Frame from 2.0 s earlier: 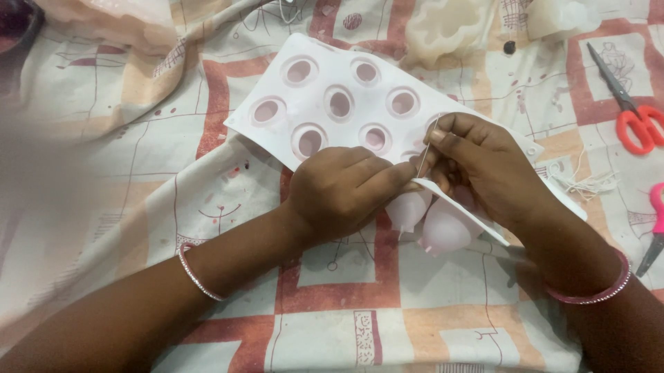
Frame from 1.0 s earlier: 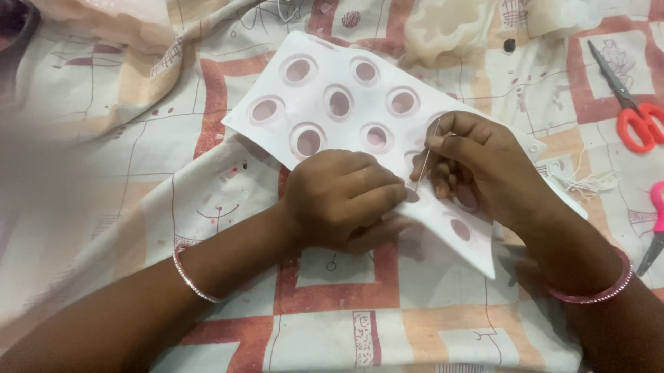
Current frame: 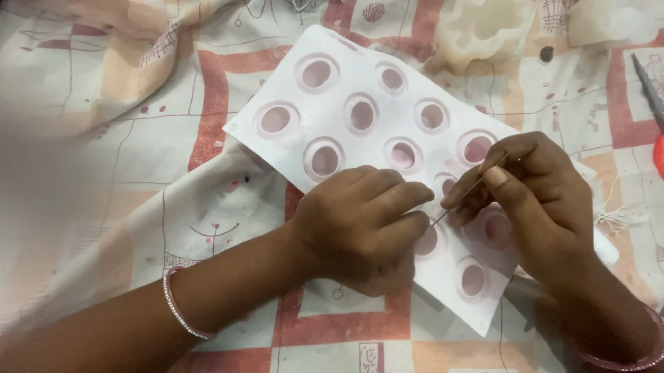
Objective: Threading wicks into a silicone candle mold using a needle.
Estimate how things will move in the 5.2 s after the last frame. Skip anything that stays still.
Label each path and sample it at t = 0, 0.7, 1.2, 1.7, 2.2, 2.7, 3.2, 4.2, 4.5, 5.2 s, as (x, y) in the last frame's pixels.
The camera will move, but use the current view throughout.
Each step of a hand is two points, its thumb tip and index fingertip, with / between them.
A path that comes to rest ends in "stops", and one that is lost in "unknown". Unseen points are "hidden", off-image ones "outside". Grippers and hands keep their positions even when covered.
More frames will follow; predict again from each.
white silicone candle mold: (407, 166) (402, 168) (393, 151) (388, 158) stops
long metal needle: (464, 195) (490, 149) (511, 125) (490, 173) (409, 178) (392, 174) (380, 172) hidden hidden (370, 157)
left hand: (408, 240)/(408, 225) (414, 278)/(425, 227) (417, 216)/(398, 208) (421, 176)/(427, 190) (398, 152)/(417, 179) (388, 149)/(411, 157) (383, 152)/(403, 153) (371, 145)/(392, 157) (381, 144)/(398, 155) (394, 166)/(397, 165)
right hand: (496, 174)/(484, 168) (528, 122)/(512, 124) (550, 104)/(538, 109) (491, 220)/(486, 208) (399, 240)/(403, 216) (508, 141)/(511, 135) (629, 128)/(627, 123) (617, 115)/(608, 122) (530, 129)/(528, 133) (414, 197)/(422, 184)

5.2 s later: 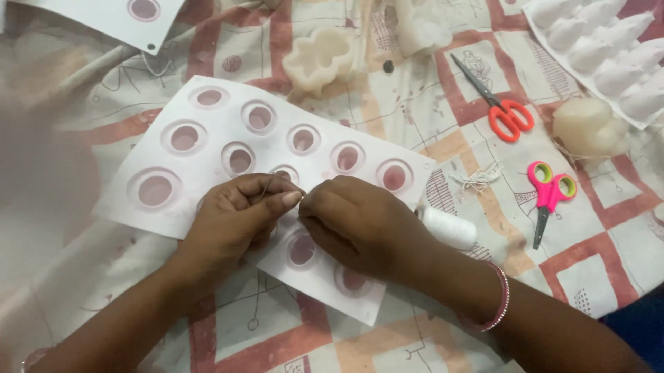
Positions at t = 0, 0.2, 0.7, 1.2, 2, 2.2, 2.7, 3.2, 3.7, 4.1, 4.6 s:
long metal needle: (264, 194) (268, 183) (267, 178) (266, 174) (271, 180) (269, 176) (269, 177) (270, 177) (264, 179) stops
white thread spool: (448, 228) (459, 203) (476, 165) (488, 87) (489, 96) stops
short white wick: hidden hidden hidden hidden hidden hidden (468, 143) (307, 177) (304, 188) (298, 190) (292, 188)
left hand: (289, 198)/(295, 195) (286, 193)/(294, 196) (276, 190)/(292, 198) (275, 186)/(289, 195) (280, 189)/(295, 200) (280, 188)/(296, 198) (286, 192)/(301, 197) (291, 196)/(302, 185) (289, 193)/(299, 193) (281, 193)/(292, 193) (281, 190)/(291, 192)
right hand: (309, 228)/(312, 215) (375, 214)/(377, 187) (481, 187)/(495, 162) (501, 123)/(513, 97) (506, 168)/(504, 156) (493, 161)/(487, 150) (471, 161)/(473, 161) (324, 191)/(328, 177) (314, 198)/(316, 183) (312, 201)/(314, 188) (305, 205)/(307, 190)

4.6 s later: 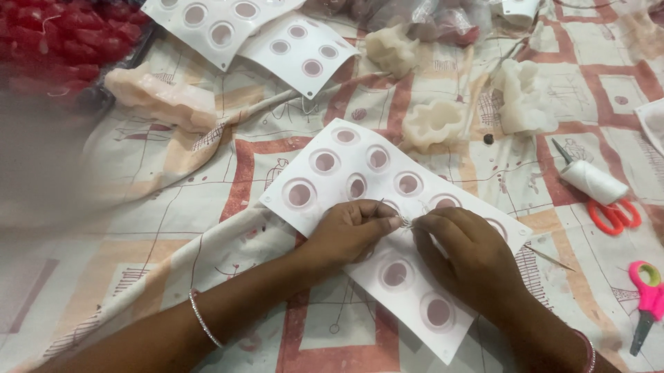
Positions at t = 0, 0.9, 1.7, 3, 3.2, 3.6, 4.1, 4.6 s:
long metal needle: (380, 205) (373, 200) (375, 200) (377, 201) (378, 203) (378, 207) (379, 209) (386, 224)
left hand: (394, 221)/(400, 225) (392, 211)/(390, 223) (393, 206)/(392, 220) (393, 212)/(393, 220) (397, 223)/(397, 226) (400, 229)/(394, 233) (396, 228)/(397, 235) (384, 213)/(390, 231)
right hand: (417, 237)/(423, 224) (505, 197)/(509, 178) (411, 231)/(410, 223) (414, 234)/(414, 227) (414, 233)/(414, 228) (419, 239)/(442, 202) (407, 245)/(405, 228) (421, 239)/(423, 232)

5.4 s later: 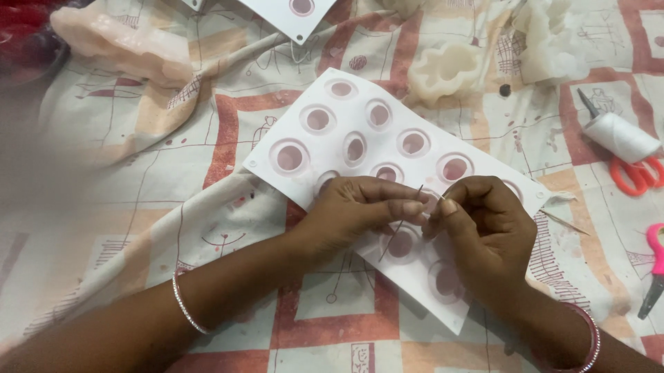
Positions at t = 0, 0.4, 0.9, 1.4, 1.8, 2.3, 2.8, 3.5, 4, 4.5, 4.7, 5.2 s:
white silicone candle mold: (390, 186) (390, 186) (390, 186) (390, 186) (390, 186) (390, 186) (390, 186) (391, 191) (372, 176) (375, 180) stops
long metal needle: (402, 222) (410, 222) (411, 218) (411, 220) (409, 222) (409, 221) (408, 217) (475, 180) (476, 225) (479, 285) (479, 286) (478, 296)
short white wick: (436, 196) (432, 201) (428, 200) (427, 200) (425, 200) (426, 212) (421, 201) hidden hidden (527, 345) (525, 346) (519, 353)
left hand: (412, 206)/(426, 203) (418, 218)/(426, 216) (417, 217)/(421, 214) (419, 220)/(422, 217) (418, 219)/(423, 217) (418, 216)/(424, 218) (412, 212)/(418, 212) (402, 256)/(415, 232) (416, 236)/(423, 227) (398, 194)/(410, 221) (397, 194)/(410, 221) (405, 205)/(414, 226)
right hand: (449, 205)/(448, 198) (443, 206)/(437, 205) (439, 206)/(434, 205) (435, 207)/(430, 209) (438, 204)/(429, 197) (442, 198)/(431, 194) (446, 191)/(430, 190) (534, 157)/(524, 154) unknown

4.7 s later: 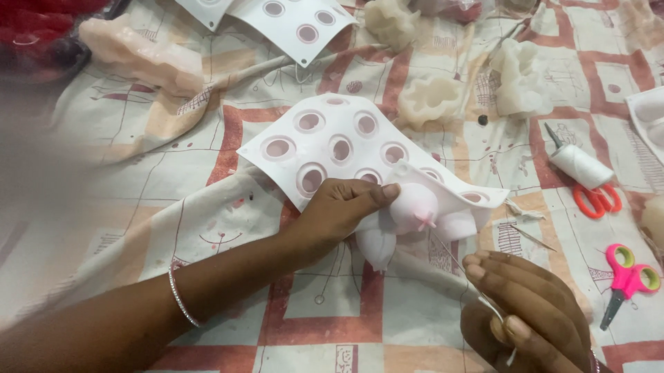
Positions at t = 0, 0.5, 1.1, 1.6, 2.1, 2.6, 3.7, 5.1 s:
white silicone candle mold: (371, 176) (372, 177) (371, 175) (371, 175) (369, 175) (368, 188) stops
long metal needle: (459, 264) (458, 274) (461, 274) (459, 273) hidden hidden hidden (432, 212)
short white wick: (497, 314) (492, 321) (492, 317) (489, 315) (444, 259) hidden (386, 345) (424, 299)
left hand: (390, 188)/(401, 215) (396, 198)/(404, 220) (397, 199)/(403, 223) (398, 200)/(403, 222) (396, 198)/(406, 215) (410, 270)/(428, 260) (416, 278)/(424, 266) (405, 239)/(407, 218)
right hand: (480, 299)/(515, 307) (494, 318)/(517, 319) (489, 314)/(514, 318) (484, 308)/(508, 309) (457, 253)/(482, 242) (440, 249)/(423, 244) (431, 278)/(437, 275) (441, 201)/(424, 209)

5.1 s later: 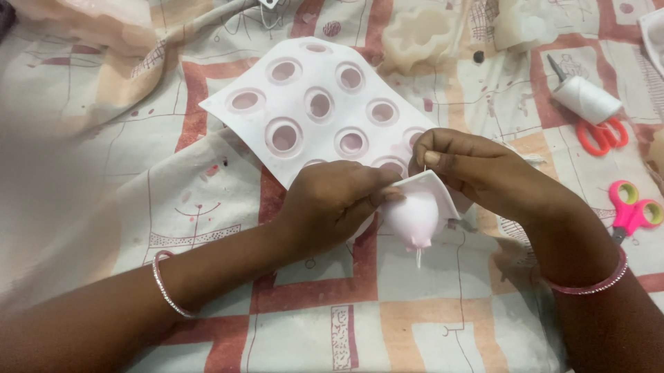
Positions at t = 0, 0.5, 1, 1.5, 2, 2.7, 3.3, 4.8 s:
white silicone candle mold: (351, 143) (353, 143) (351, 144) (354, 145) (355, 147) (360, 129) (372, 159) (347, 147)
long metal needle: (425, 168) (428, 164) (426, 163) (429, 165) (429, 165) (429, 142) (427, 162) hidden
short white wick: (419, 258) (420, 260) (420, 260) (419, 263) (419, 263) (414, 245) hidden hidden
left hand: (396, 198)/(398, 175) (396, 201)/(397, 177) (396, 201)/(396, 177) (397, 203)/(399, 181) (396, 204)/(399, 182) (401, 190)/(400, 168) (397, 213)/(404, 209) (375, 163)/(376, 179)
right hand: (435, 155)/(416, 165) (437, 151)/(420, 158) (434, 148)/(417, 156) (436, 147)/(421, 157) (437, 146)/(422, 157) (429, 155)/(416, 171) (441, 134)/(426, 149) (427, 193)/(424, 185)

